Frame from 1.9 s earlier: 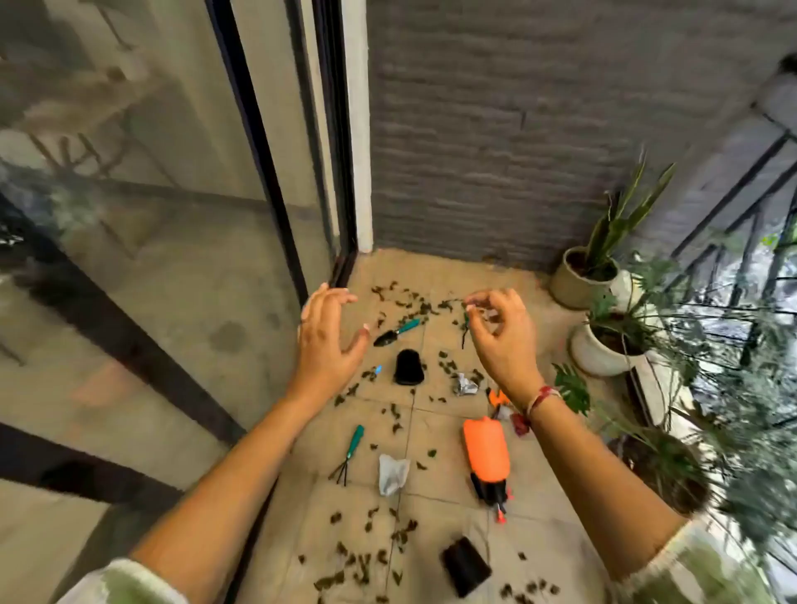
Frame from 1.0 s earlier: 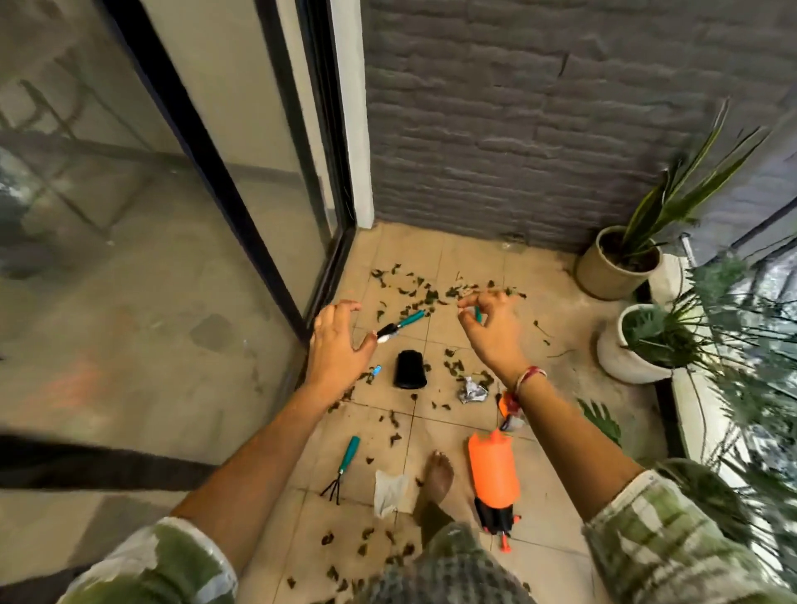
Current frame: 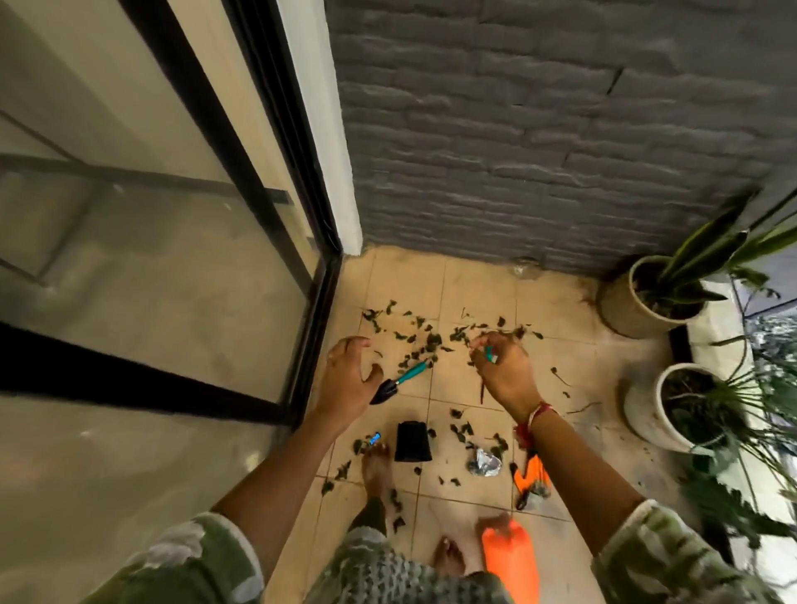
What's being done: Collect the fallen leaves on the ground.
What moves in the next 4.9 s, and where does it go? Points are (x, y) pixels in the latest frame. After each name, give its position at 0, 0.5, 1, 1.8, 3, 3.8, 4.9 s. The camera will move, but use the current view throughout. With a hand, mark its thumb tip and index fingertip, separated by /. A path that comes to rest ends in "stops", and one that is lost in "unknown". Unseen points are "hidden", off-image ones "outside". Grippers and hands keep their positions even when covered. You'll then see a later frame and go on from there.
bunch of dark green leaves: (412, 334) (412, 334) (412, 334) (412, 334) (356, 347) (358, 349) (374, 341)
left hand: (379, 366)/(370, 341) (382, 342)/(378, 323) (385, 357)/(384, 349) (351, 343)/(352, 339) (354, 341)/(360, 337) (355, 342)/(363, 338) (369, 334)/(378, 329)
right hand: (472, 351)/(469, 349) (441, 337)/(438, 330) (430, 355)/(426, 349) (373, 368)/(363, 355) (380, 312)/(385, 302) (385, 331)/(378, 332) (391, 353)/(386, 339)

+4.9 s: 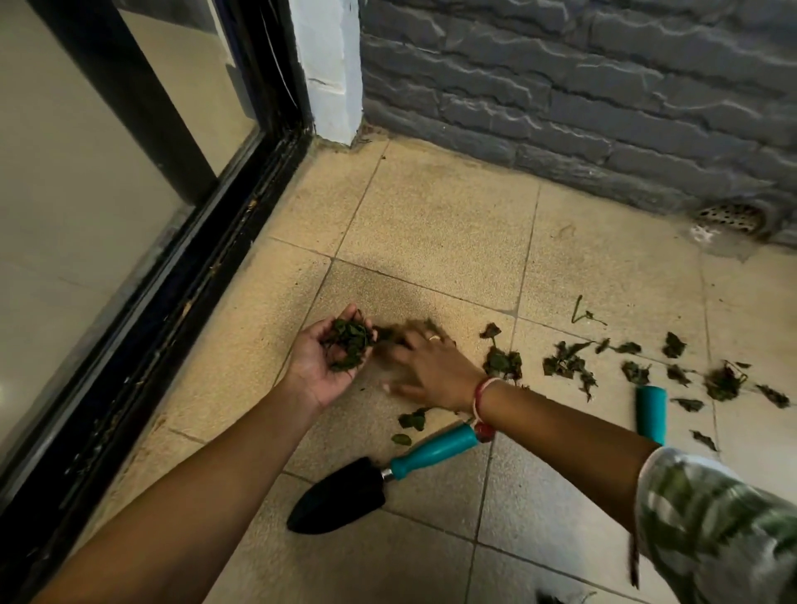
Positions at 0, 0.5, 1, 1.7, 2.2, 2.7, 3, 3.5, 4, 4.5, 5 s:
bunch of dark green leaves: (347, 341) (339, 337) (318, 332) (305, 343) (356, 356) (376, 344) (374, 338) (361, 350) (324, 351) (303, 351) (343, 355)
left hand: (335, 319)/(359, 310) (328, 320)/(348, 308) (307, 318)/(323, 302) (288, 325)/(308, 311) (342, 332)/(363, 326) (380, 318)/(404, 314) (387, 300)/(412, 304) (362, 316)/(359, 327) (321, 320)/(317, 332) (296, 326)/(291, 333) (333, 330)/(333, 336)
right hand: (386, 382)/(379, 341) (467, 328)/(504, 303) (379, 394)/(374, 360) (355, 394)/(341, 363) (405, 282)/(402, 294) (363, 334)/(367, 334) (369, 334)/(361, 300) (408, 326)/(404, 302) (370, 370)/(377, 320) (411, 384)/(387, 360) (425, 355)/(411, 350)

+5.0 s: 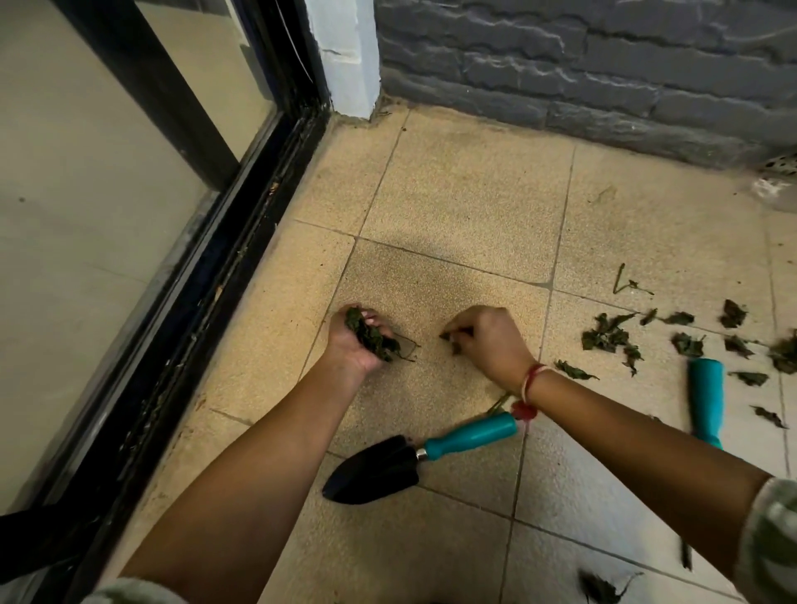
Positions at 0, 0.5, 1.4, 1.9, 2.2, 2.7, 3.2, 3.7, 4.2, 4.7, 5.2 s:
bunch of dark green leaves: (371, 335) (393, 318) (394, 313) (419, 326) (453, 340) (455, 314) (458, 327) (440, 313) (452, 302) (423, 307) (399, 318)
left hand: (359, 310)/(359, 315) (410, 304)/(411, 305) (382, 286)/(377, 293) (410, 298)/(406, 306) (438, 311)/(440, 316) (451, 299)/(468, 301) (443, 287)/(441, 299) (428, 284)/(428, 290) (459, 288)/(466, 292) (415, 279)/(415, 287) (398, 295)/(394, 301)
right hand: (454, 331)/(440, 327) (414, 338)/(393, 333) (530, 397)/(484, 370) (545, 379)/(531, 372) (479, 316)/(478, 311) (475, 320)/(458, 321) (480, 291)/(489, 280) (471, 333)/(472, 304) (464, 335)/(444, 324) (509, 292)/(498, 268) (593, 296)/(624, 274)

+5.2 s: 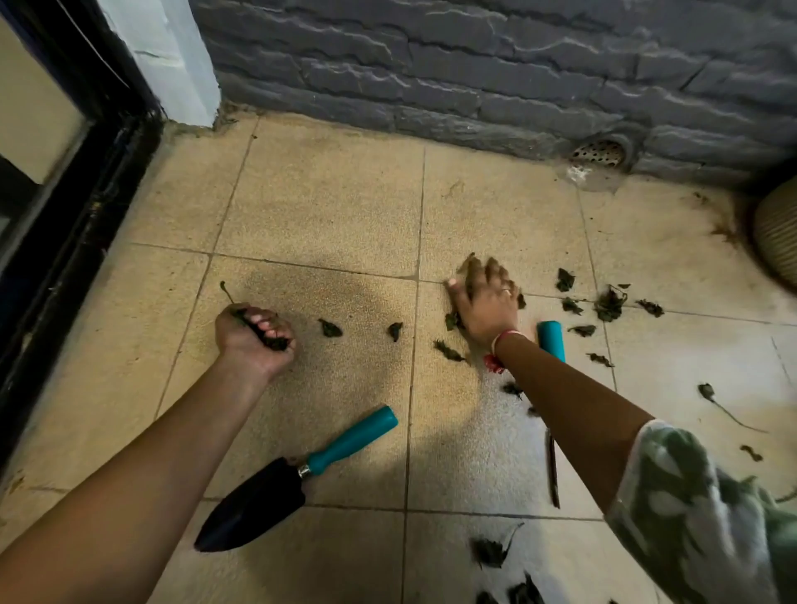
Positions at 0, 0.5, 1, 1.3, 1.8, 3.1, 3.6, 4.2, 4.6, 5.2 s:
bunch of dark green leaves: (261, 333) (272, 332) (268, 337) (267, 336) (248, 342) (305, 319) (317, 319) (218, 333) (211, 339) (301, 334)
left hand: (260, 309)/(249, 316) (272, 310)/(262, 317) (261, 312)/(254, 321) (260, 312)/(252, 320) (242, 317)/(232, 327) (297, 307)/(311, 308) (328, 291)/(361, 280) (214, 309)/(199, 318) (203, 318)/(184, 324) (311, 319)/(327, 320)
right hand: (452, 282)/(477, 258) (472, 361)/(512, 328) (400, 302)/(429, 263) (382, 303)/(409, 268) (310, 356)/(313, 325) (280, 303)/(284, 317) (322, 284)/(326, 272) (377, 295)/(366, 286) (371, 332)/(353, 323) (307, 337)/(301, 338)

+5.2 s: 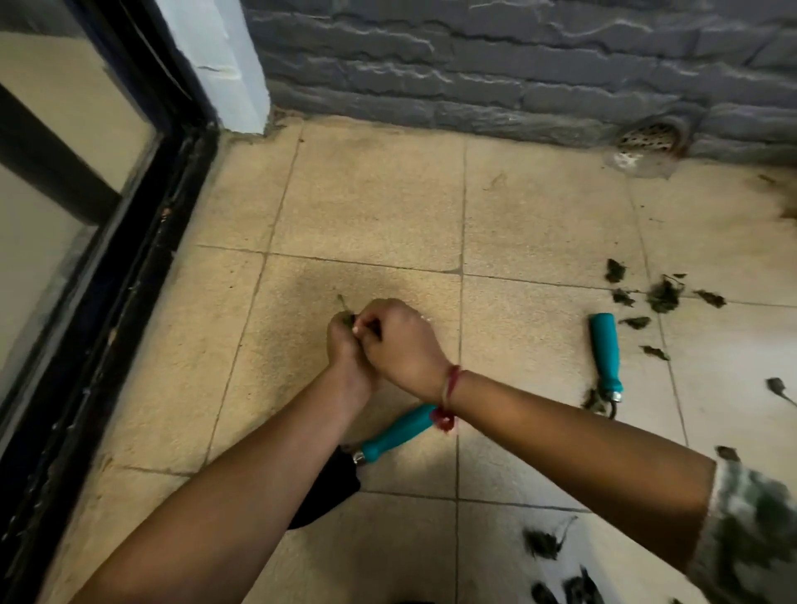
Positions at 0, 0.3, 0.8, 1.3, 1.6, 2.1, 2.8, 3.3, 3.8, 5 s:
bunch of dark green leaves: (355, 326) (377, 316) (498, 260) (453, 265) (430, 269) (444, 282) (426, 279) (484, 290) (546, 316) (545, 381)
teal-handled hand weeder: (611, 394) (611, 394) (616, 391) (547, 360) (471, 342) (484, 347) stops
left hand: (362, 313)/(379, 313) (387, 303)/(407, 297) (492, 227)/(501, 233) (447, 232)/(452, 236) (426, 234)/(431, 240) (443, 250)/(446, 254) (425, 246)/(426, 253) (494, 259)/(490, 266) (551, 278)/(560, 293) (540, 332)/(549, 351)
right hand: (361, 330)/(355, 330) (389, 312)/(382, 317) (600, 339)/(632, 334) (522, 318)/(537, 324) (450, 304)/(473, 304) (572, 355)/(607, 319) (689, 285)/(710, 277) (658, 373)/(648, 355) (780, 407)/outside (698, 370)/(692, 339)

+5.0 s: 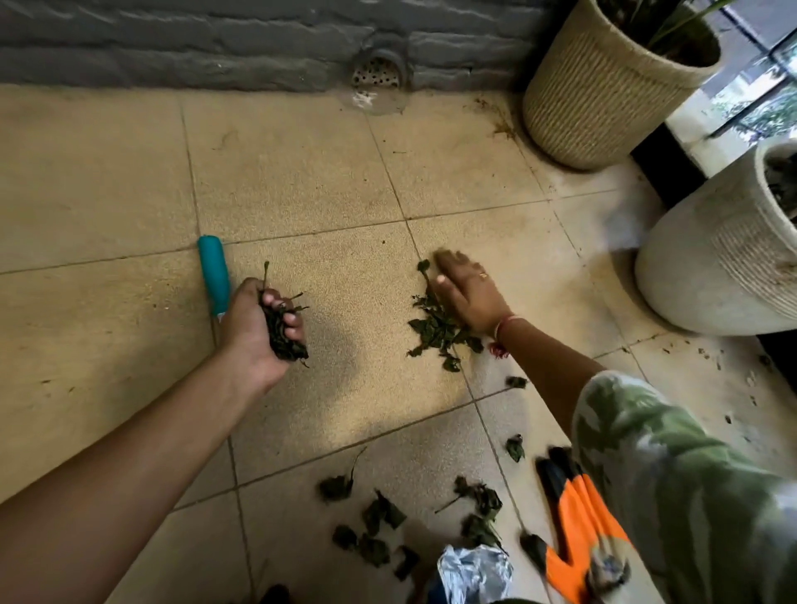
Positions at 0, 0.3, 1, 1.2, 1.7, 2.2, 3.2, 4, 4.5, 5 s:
bunch of dark green leaves: (283, 331) (296, 337) (283, 356) (290, 352) (301, 357) (299, 361) (312, 331) (308, 354) (283, 350) (265, 355)
left hand: (270, 283)/(267, 299) (285, 288)/(284, 307) (267, 305)/(270, 326) (271, 304)/(274, 324) (285, 318)/(283, 331) (282, 323)/(283, 336) (319, 291)/(337, 298) (288, 296)/(343, 285) (248, 316)/(266, 331) (230, 321)/(243, 334)
right hand: (439, 276)/(437, 250) (451, 361)/(441, 329) (380, 324)/(405, 282) (343, 327)/(357, 280) (350, 306)/(366, 308) (346, 355)/(364, 344) (298, 289)/(298, 309) (280, 287)/(337, 243) (349, 334)/(359, 321) (360, 312)/(370, 301)

